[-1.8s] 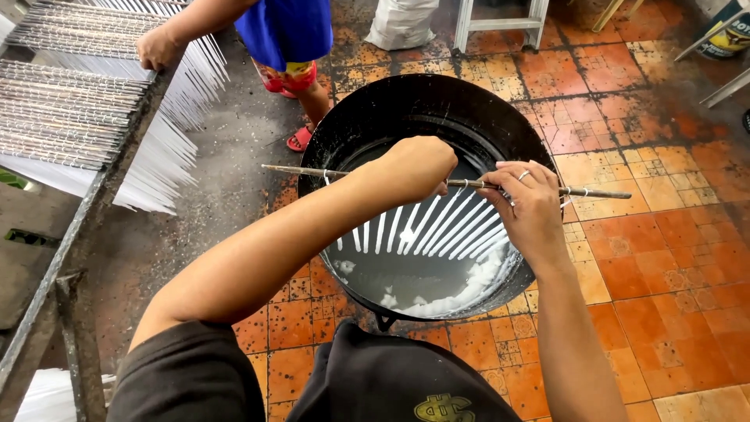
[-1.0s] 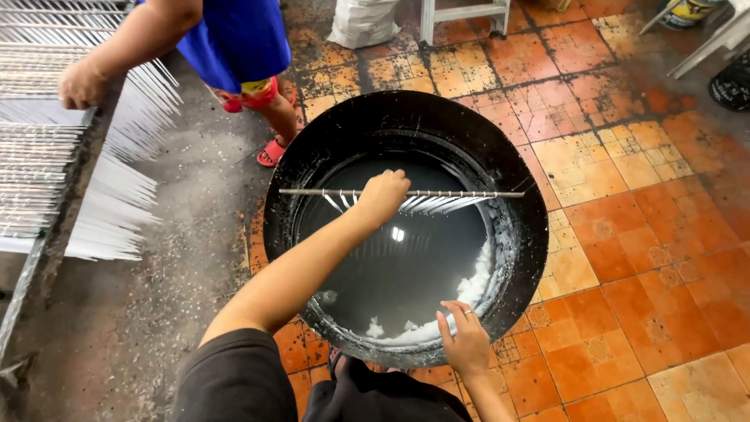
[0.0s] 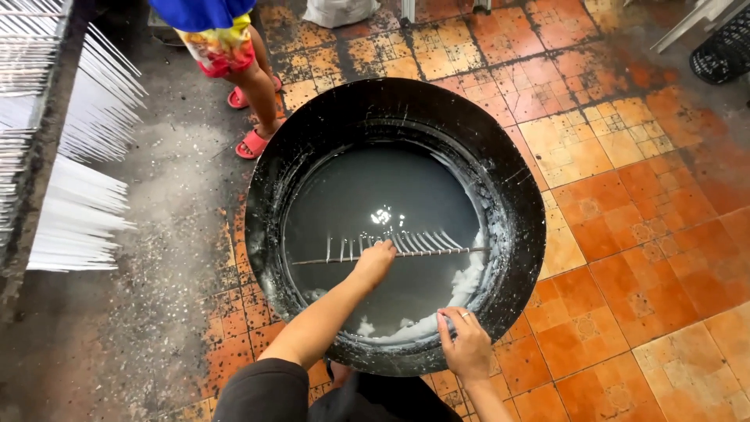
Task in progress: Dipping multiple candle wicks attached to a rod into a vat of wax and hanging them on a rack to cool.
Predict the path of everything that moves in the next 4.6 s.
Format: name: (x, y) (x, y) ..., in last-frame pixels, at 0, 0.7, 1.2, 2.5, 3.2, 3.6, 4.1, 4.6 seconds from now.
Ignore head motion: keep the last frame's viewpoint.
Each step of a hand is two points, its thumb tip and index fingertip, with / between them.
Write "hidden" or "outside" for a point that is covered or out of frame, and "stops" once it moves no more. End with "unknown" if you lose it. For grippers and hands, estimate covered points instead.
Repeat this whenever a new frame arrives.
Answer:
wooden rod with hanging white candle wicks: (396, 250) (411, 251) (425, 253) (414, 257) (401, 215) (398, 199) (394, 257) (392, 262)
left hand: (377, 260)/(388, 259) (402, 239)/(399, 238) (413, 227)/(409, 218) (402, 241)/(390, 245) (394, 199)/(387, 201) (388, 200)/(386, 202) (376, 265)/(383, 263) (370, 270)/(379, 269)
right hand: (440, 318)/(438, 315) (437, 332)/(442, 331) (436, 339)/(444, 338) (438, 336)/(444, 335) (434, 332)/(438, 331) (435, 325)/(439, 323) (434, 318)/(437, 319) (433, 319)/(435, 319)

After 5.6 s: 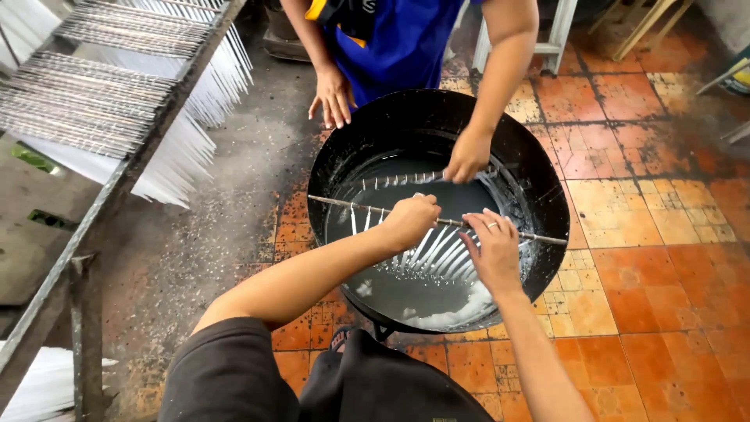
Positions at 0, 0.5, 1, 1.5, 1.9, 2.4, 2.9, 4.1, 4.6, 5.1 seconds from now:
wooden rod with hanging white candle wicks: (436, 233) (443, 225) (446, 221) (455, 205) (455, 186) (468, 171) (450, 198) (433, 228) (439, 203) (433, 214)
left hand: (433, 225)/(431, 218) (444, 216)/(437, 203) (426, 205)/(419, 186) (445, 180)/(425, 175) (442, 155)/(423, 144) (451, 141)/(433, 133) (436, 187)/(424, 185) (424, 228)/(417, 224) (427, 192)/(419, 188) (418, 200)/(409, 196)
right hand: (460, 234)/(466, 217) (476, 215)/(477, 207) (488, 212)/(489, 204) (511, 189)/(529, 159) (504, 268)/(499, 263) (454, 295)/(458, 286) (453, 285)/(458, 292) (451, 284)/(457, 295) (447, 293)/(455, 302) (445, 295)/(452, 303)

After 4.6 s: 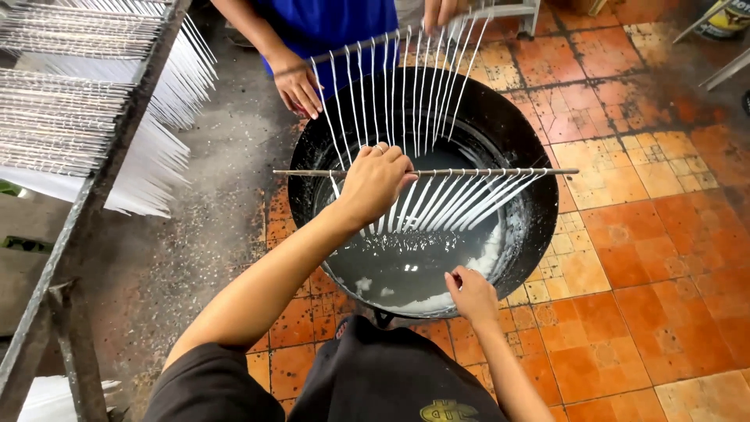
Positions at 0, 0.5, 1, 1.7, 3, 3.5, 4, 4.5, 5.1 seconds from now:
wooden rod with hanging white candle wicks: (427, 188) (421, 201) (426, 205) (422, 218) (428, 203) (424, 151) (416, 206) (415, 227) (420, 226)
left hand: (413, 178)/(404, 175) (405, 188)/(395, 185) (408, 193)/(398, 191) (403, 212)/(393, 210) (411, 195)/(402, 194) (409, 150)/(402, 148) (403, 213)/(398, 211) (403, 234)/(399, 231) (409, 232)/(405, 231)

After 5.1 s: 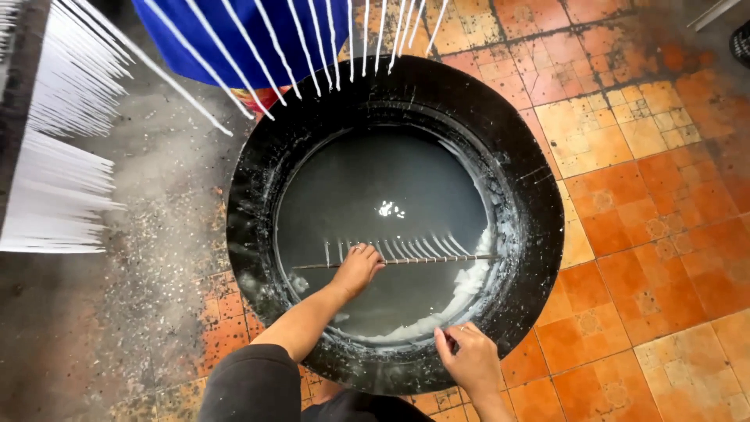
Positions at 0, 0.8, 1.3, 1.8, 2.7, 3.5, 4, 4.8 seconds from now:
wooden rod with hanging white candle wicks: (396, 257) (412, 280) (444, 354) (442, 363) outside outside (435, 414) (427, 382)
left hand: (384, 266)/(379, 262) (394, 276)/(384, 274) (418, 339)/(399, 319) (408, 343)/(388, 320) unknown
right hand: (438, 332)/(445, 345) (434, 344)/(453, 369) (435, 353)/(454, 381) (432, 340)/(441, 344) (440, 354)/(451, 381) (435, 347)/(451, 377) (432, 352)/(447, 368) (431, 349)/(442, 362)

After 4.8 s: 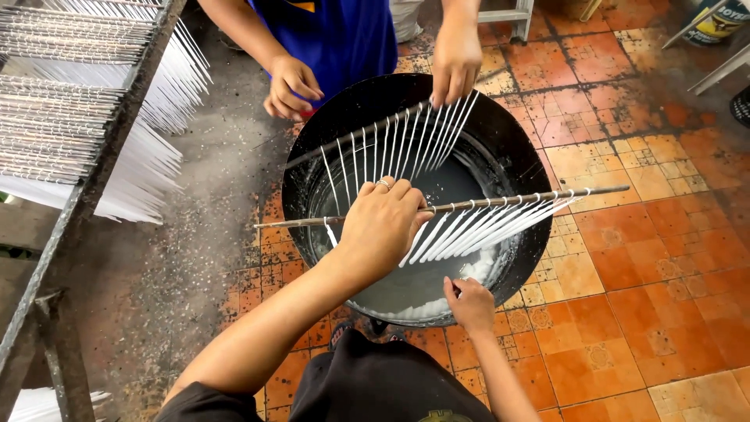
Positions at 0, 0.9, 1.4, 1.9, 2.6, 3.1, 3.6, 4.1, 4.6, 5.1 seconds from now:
wooden rod with hanging white candle wicks: (444, 220) (430, 218) (426, 159) (414, 206) (410, 239) (411, 238) (414, 216) (428, 209) (442, 194) (464, 140)
left hand: (427, 214)/(415, 213) (410, 210)/(403, 207) (409, 156)/(400, 153) (401, 215)/(396, 212) (397, 243)/(395, 240) (398, 242)/(395, 239) (402, 217)/(396, 216) (412, 201)/(402, 202) (424, 178)/(409, 174) (445, 95)/(425, 92)
right hand: (444, 282)/(452, 297) (443, 281)/(453, 297) (446, 278)/(452, 295) (449, 272)/(454, 288) (451, 268)/(456, 283) (452, 270)/(455, 283) (447, 276)/(457, 295) (447, 283)/(464, 303) (449, 287)/(461, 311) (453, 297)/(459, 318)

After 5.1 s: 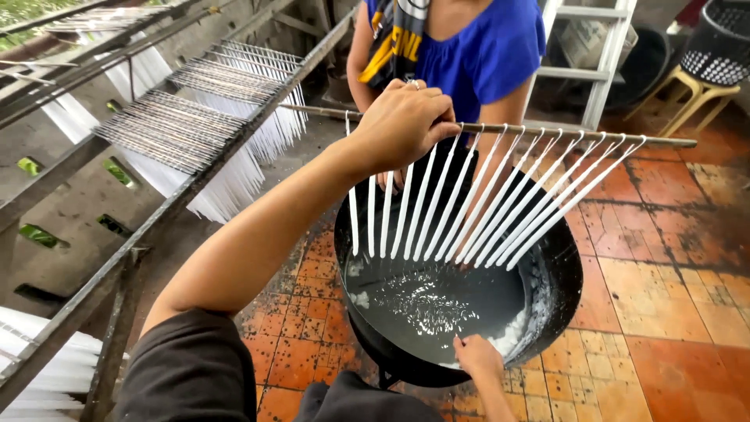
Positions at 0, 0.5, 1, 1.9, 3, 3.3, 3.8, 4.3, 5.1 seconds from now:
wooden rod with hanging white candle wicks: (469, 164) (474, 137) (485, 163) (454, 260) (447, 241) (453, 216) (444, 238) (435, 280) (440, 274)
left hand: (459, 130)/(447, 128) (471, 90)/(454, 94) (476, 119)/(455, 126) (441, 253)/(432, 251) (436, 232)/(431, 231) (443, 209)/(437, 207) (431, 242)/(426, 240) (422, 281)/(419, 280) (427, 274)/(424, 274)
right hand: (456, 341)/(457, 364) (463, 344)/(458, 365) (459, 341)/(457, 364) (450, 328)/(459, 349) (449, 328)/(457, 346) (452, 323)/(459, 343) (453, 323)/(457, 338) (458, 320)/(459, 332) (457, 327)/(459, 341)

